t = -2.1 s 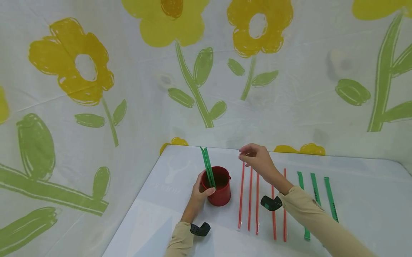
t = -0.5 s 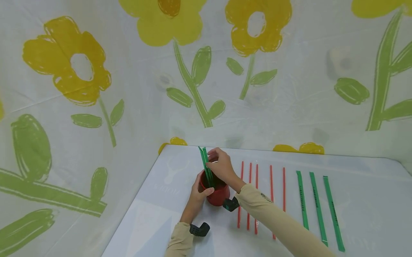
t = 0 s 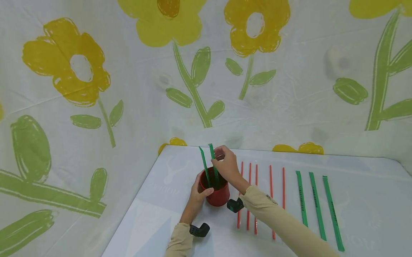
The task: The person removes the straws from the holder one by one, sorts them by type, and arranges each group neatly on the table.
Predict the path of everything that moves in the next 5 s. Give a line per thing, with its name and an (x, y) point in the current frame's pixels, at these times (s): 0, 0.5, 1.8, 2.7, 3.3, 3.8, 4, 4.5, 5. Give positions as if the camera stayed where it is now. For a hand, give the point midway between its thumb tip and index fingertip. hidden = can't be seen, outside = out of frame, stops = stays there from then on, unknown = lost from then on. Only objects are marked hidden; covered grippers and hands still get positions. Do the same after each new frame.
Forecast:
green wrapped straw: (215, 168) (220, 161) (254, 151) (272, 166) (292, 180) (312, 193) (322, 197) (342, 207) (347, 211)
right hand: (211, 156) (218, 145) (258, 132) (277, 146) (296, 159) (314, 167) (323, 170) (338, 179) (343, 188)

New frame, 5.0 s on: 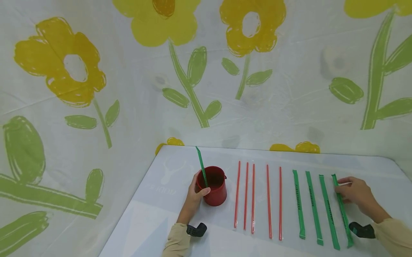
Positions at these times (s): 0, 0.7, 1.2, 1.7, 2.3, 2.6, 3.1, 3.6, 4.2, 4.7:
right hand: (339, 187) (336, 184) (311, 174) (292, 166) (269, 162) (256, 160) (235, 157) (214, 157) (199, 161) (204, 159)

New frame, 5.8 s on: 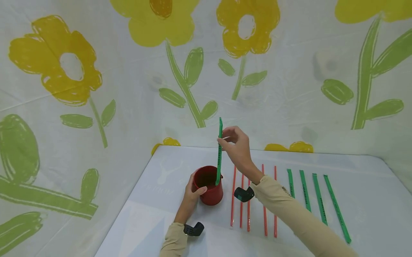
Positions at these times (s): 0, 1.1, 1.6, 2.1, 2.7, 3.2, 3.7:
green wrapped straw: (220, 151) (251, 155) (261, 162) (274, 171) (293, 184) (315, 195) (337, 202)
right hand: (218, 136) (251, 136) (262, 142) (273, 150) (291, 161) (313, 171) (333, 177)

